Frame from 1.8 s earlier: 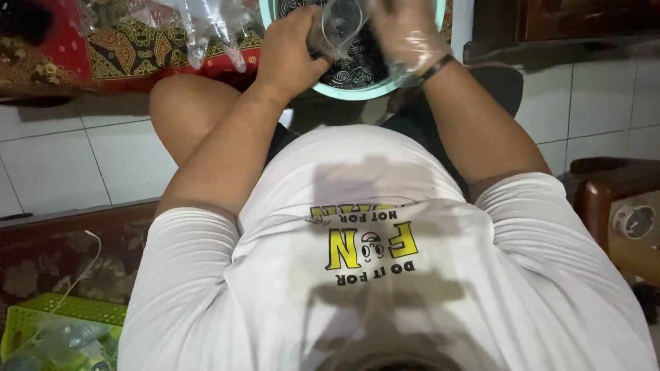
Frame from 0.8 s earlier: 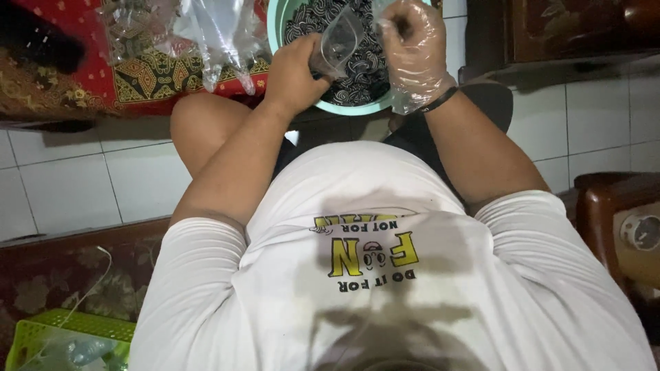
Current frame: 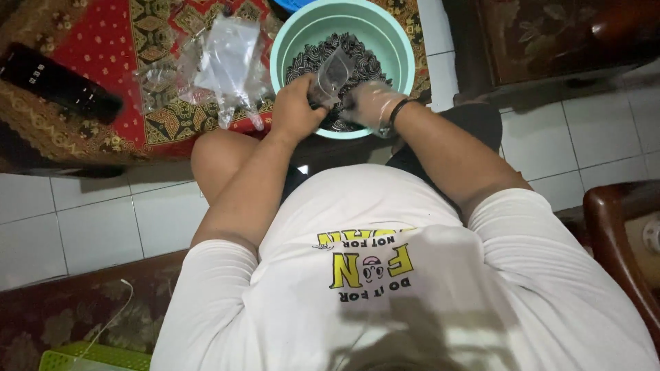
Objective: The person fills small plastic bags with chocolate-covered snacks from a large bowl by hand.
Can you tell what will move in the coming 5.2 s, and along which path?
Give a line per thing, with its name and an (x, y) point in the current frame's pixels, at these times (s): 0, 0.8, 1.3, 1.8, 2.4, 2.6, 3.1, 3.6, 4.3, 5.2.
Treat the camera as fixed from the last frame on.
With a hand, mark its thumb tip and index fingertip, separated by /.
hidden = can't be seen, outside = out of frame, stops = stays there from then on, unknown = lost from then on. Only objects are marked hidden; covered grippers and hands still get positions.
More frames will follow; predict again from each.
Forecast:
small clear plastic bag of snacks: (331, 77) (329, 79) (329, 81) (327, 73) (330, 74) (330, 76) (330, 90) stops
left hand: (330, 107)/(317, 79) (330, 105)/(321, 88) (327, 103)/(317, 76) (328, 95)/(319, 69) (328, 93)/(319, 69) (326, 96)/(319, 70) (330, 108)/(324, 79) stops
right hand: (339, 116)/(348, 110) (366, 43)/(366, 47) (355, 39)/(361, 38) (345, 109)/(351, 112) (336, 109)/(345, 110) (336, 100)/(343, 103) (355, 84)/(352, 87) (375, 62)/(373, 56) (373, 47)/(364, 49) (352, 96)/(352, 98)

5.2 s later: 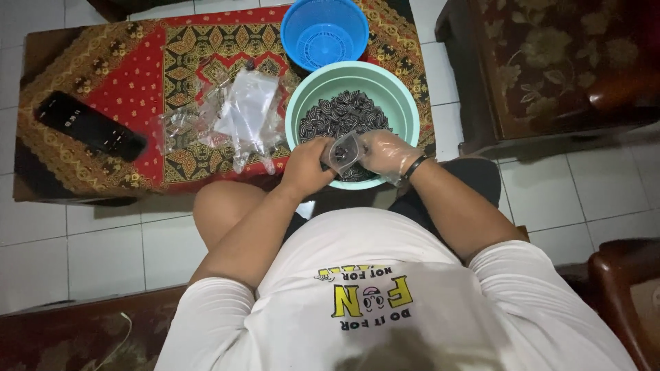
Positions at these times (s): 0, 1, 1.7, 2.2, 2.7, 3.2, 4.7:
right hand: (360, 156)/(360, 157) (364, 125)/(366, 123) (370, 121)/(369, 124) (368, 100)/(363, 103) (360, 163)/(362, 166) (370, 169)/(370, 168) (353, 138)/(359, 124)

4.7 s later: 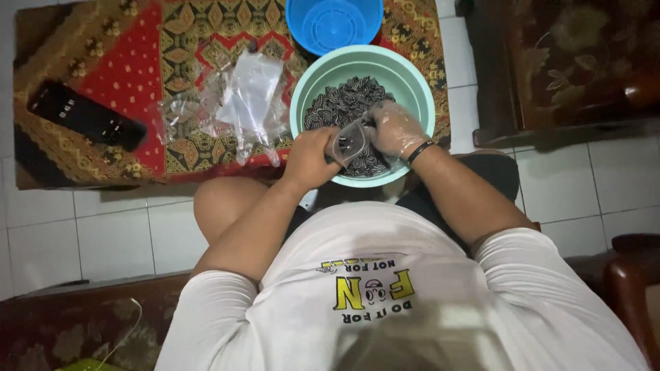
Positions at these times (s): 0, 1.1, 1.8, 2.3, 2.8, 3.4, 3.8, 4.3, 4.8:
right hand: (365, 132)/(371, 116) (380, 121)/(377, 120) (361, 144)/(358, 137) (378, 118)/(376, 117) (369, 163)/(371, 161) (371, 122)/(369, 120) (363, 140)/(362, 137) (363, 142)/(361, 140) (378, 112)/(376, 118)

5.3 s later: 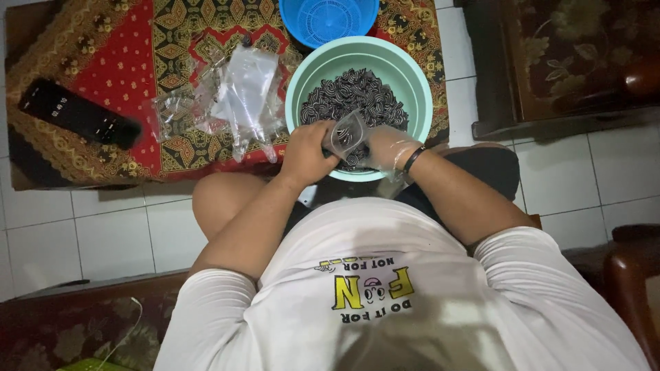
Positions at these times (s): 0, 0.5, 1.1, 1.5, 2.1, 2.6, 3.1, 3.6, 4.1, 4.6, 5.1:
right hand: (360, 156)/(368, 153) (357, 142)/(355, 140) (359, 148)/(362, 143) (346, 145)/(351, 135) (360, 151)/(365, 149) (363, 129)/(359, 125) (365, 126)/(361, 123) (365, 159)/(370, 158) (360, 150)/(366, 149) stops

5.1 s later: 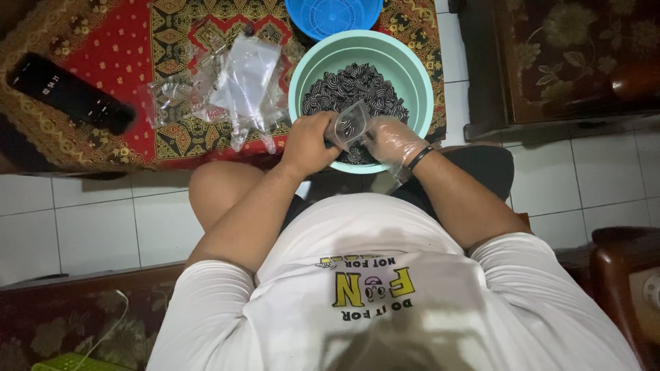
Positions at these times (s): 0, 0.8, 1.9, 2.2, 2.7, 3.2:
right hand: (361, 138)/(366, 143) (357, 153)/(365, 149) (367, 153)/(369, 150) (361, 153)/(367, 148) (365, 151)/(372, 150) (367, 151)/(373, 150)

